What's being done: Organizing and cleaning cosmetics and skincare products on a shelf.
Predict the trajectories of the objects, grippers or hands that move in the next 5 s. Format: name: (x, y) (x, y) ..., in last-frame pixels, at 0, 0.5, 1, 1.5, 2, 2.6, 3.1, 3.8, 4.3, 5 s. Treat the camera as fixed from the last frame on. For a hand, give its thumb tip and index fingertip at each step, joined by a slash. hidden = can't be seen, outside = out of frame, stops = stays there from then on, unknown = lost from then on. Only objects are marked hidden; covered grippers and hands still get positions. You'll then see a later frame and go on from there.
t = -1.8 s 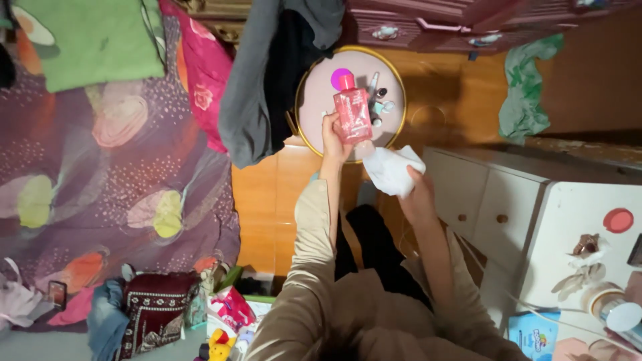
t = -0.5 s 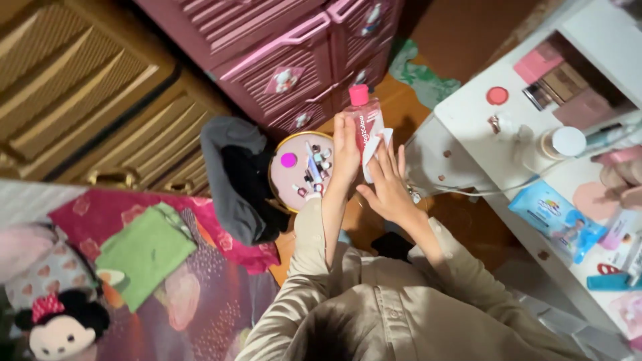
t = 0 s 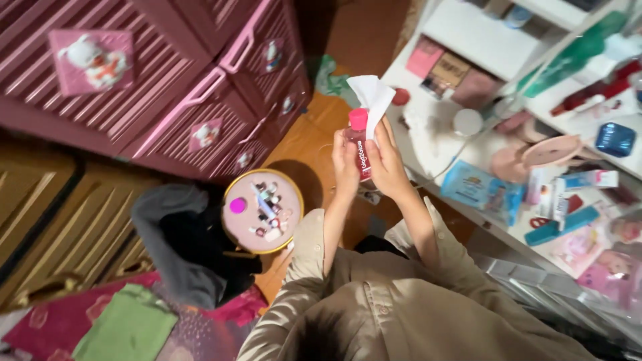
pink liquid bottle with pink cap: (359, 148) (458, 89) (457, 56) (441, 79) (461, 71) (459, 40) (453, 54) (457, 46) (469, 20) (477, 10)
white wet wipe: (372, 98) (452, 126) (447, 114) (460, 71) (480, 42) (459, 78) (452, 91) (475, 93) (490, 96) (507, 94)
left hand: (352, 140)/(357, 131) (437, 79)/(441, 67) (443, 51)/(448, 40) (440, 93)/(443, 75) (454, 57)/(462, 52) (442, 29)/(449, 26) (439, 43)/(445, 37) (468, 67)/(442, 37) (473, 40)/(455, 11) (483, 30)/outside
right hand: (369, 141)/(373, 112) (454, 121)/(448, 111) (455, 101)/(455, 101) (447, 70)/(457, 69) (482, 79)/(468, 68) (456, 97)/(452, 91) (450, 94)/(454, 97) (469, 97)/(473, 90) (485, 100)/(488, 95) (498, 97)/(506, 88)

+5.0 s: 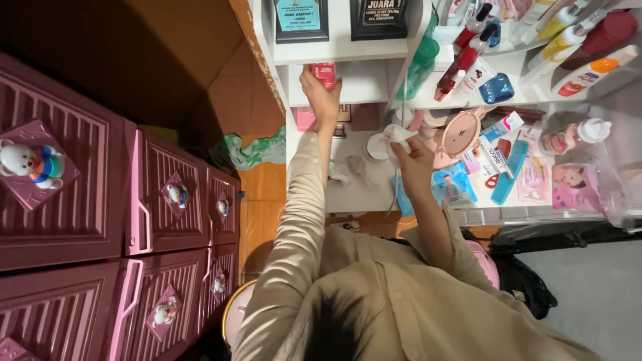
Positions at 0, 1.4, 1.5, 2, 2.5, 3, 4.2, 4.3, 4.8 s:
pink liquid bottle with pink cap: (324, 73) (350, 67) stops
white wet wipe: (397, 137) (272, 263) (262, 295) (275, 352) (291, 341) (293, 338) (269, 355) outside (237, 360)
small translucent pink box: hidden hidden hidden outside outside (278, 356) outside outside outside
small translucent pink box: hidden hidden hidden outside (282, 357) (279, 349) outside outside outside
left hand: (341, 80)/(308, 61) (260, 271)/(223, 287) (254, 306)/(220, 328) outside (274, 357)/(286, 356) (263, 348)/(274, 349) outside outside outside
right hand: (392, 144)/(393, 132) (273, 260)/(271, 257) (258, 293)/(255, 288) (269, 351)/(265, 347) (287, 339)/(286, 333) (288, 336)/(288, 333) (259, 358)/(265, 355) outside outside/(214, 353)

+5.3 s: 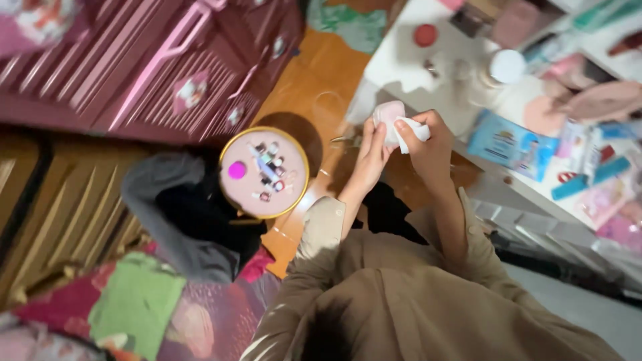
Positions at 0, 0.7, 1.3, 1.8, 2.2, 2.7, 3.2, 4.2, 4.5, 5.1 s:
white wet wipe: (412, 132) (562, 93) (566, 94) (586, 80) (580, 90) (590, 117) (585, 119) (545, 65) (513, 86) (448, 89)
small translucent pink box: (381, 122) (538, 77) (548, 59) (536, 49) (526, 54) (603, 4) outside stops
small translucent pink box: (390, 118) (535, 81) (540, 67) (561, 55) (552, 66) (574, 92) (573, 92) (538, 52) (498, 29) (458, 49)
left hand: (379, 126)/(388, 114) (511, 83)/(515, 67) (520, 73)/(524, 49) (501, 50)/(517, 43) (494, 58)/(502, 58) (578, 17)/(570, 10) (596, 4)/outside (526, 53)/(526, 51) (493, 35)/(490, 32) (448, 57)/(441, 54)
right hand: (400, 123)/(410, 125) (548, 90)/(559, 78) (541, 86)/(552, 78) (565, 67)/(567, 67) (559, 78)/(566, 81) (579, 106)/(580, 109) (577, 106)/(576, 110) (557, 57)/(555, 45) (517, 83)/(520, 79) (450, 89)/(455, 75)

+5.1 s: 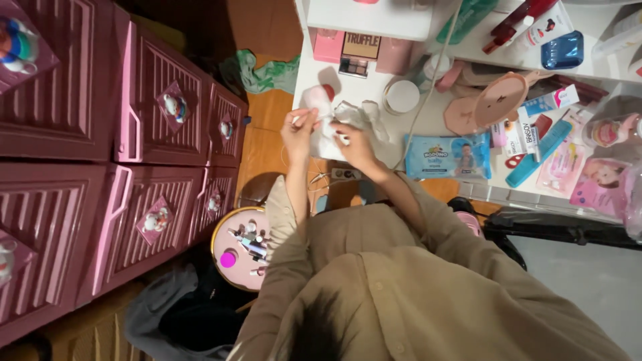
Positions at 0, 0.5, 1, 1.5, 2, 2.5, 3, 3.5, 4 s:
white wet wipe: (329, 138) (321, 152) stops
small translucent pink box: (317, 101) (394, 16) hidden hidden hidden hidden hidden hidden hidden
peach contact lens case: hidden hidden hidden hidden (285, 282) (287, 280) (295, 275) (241, 304) (233, 312)
peach contact lens case: hidden hidden hidden hidden (284, 274) (280, 276) (273, 283) (226, 307) (219, 340)
left hand: (314, 112)/(308, 110) (389, 27)/(381, 29) (345, 74)/(342, 68) (280, 269)/(267, 273) (303, 286)/(297, 291) (291, 286)/(286, 289) (300, 275)/(294, 283) (247, 316)/(241, 305) (244, 324)/(236, 314)
right hand: (332, 136)/(329, 123) (413, 70)/(422, 48) (364, 98)/(368, 83) (277, 247)/(268, 238) (296, 272)/(286, 266) (286, 277)/(281, 272) (279, 286)/(273, 276) (239, 310)/(226, 301) (234, 338)/(215, 335)

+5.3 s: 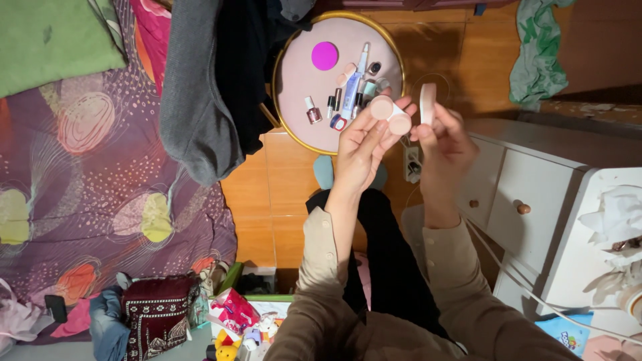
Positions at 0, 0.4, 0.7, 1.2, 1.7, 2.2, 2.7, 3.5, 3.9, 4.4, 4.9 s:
peach contact lens case: (390, 114) (385, 108) (392, 116) (354, 126) (318, 123) (323, 119) (323, 115) (343, 118) (392, 110) (574, 216) outside
peach contact lens case: (427, 104) (404, 111) (397, 114) (360, 126) (320, 120) (325, 116) (322, 111) (348, 117) (398, 111) (591, 232) outside
peach contact lens case: (346, 74) (346, 74) (346, 74) (346, 74) (346, 74) (339, 84) (331, 96) (354, 117) (408, 115) (593, 241) outside
left hand: (384, 122)/(388, 91) (380, 121)/(386, 95) (382, 125)/(394, 100) (350, 119)/(359, 102) (308, 112)/(314, 101) (308, 109)/(324, 97) (307, 104)/(324, 91) (345, 105)/(352, 95) (390, 103)/(404, 90) (611, 217)/(621, 192) outside
right hand: (420, 127)/(431, 105) (399, 128)/(423, 106) (390, 130)/(413, 108) (361, 142)/(376, 119) (349, 88)/(350, 66) (352, 86)/(356, 76) (332, 115)/(340, 89) (354, 137)/(371, 108) (402, 135)/(418, 105) (591, 247)/(605, 235) outside

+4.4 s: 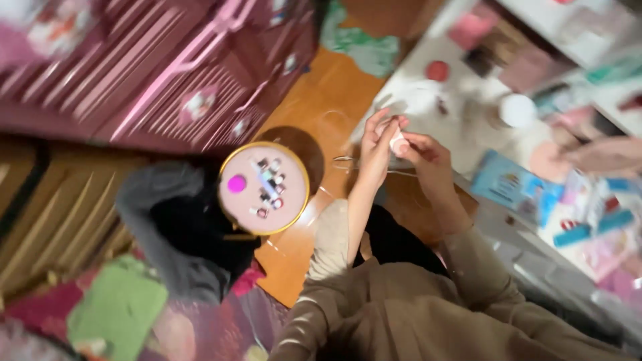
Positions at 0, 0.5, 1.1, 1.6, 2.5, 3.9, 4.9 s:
peach contact lens case: (394, 137) (569, 110) hidden hidden hidden hidden hidden
peach contact lens case: (397, 140) (576, 113) hidden hidden hidden hidden hidden
peach contact lens case: (400, 144) (582, 116) outside outside outside hidden hidden
left hand: (394, 125)/(388, 108) (584, 89)/(589, 90) (639, 33)/outside (634, 30)/outside (641, 38)/outside (631, 8)/(622, 5) outside
right hand: (403, 148)/(403, 134) (591, 118)/(589, 108) outside/(641, 65) outside outside (621, 47)/(638, 34) (628, 32)/outside

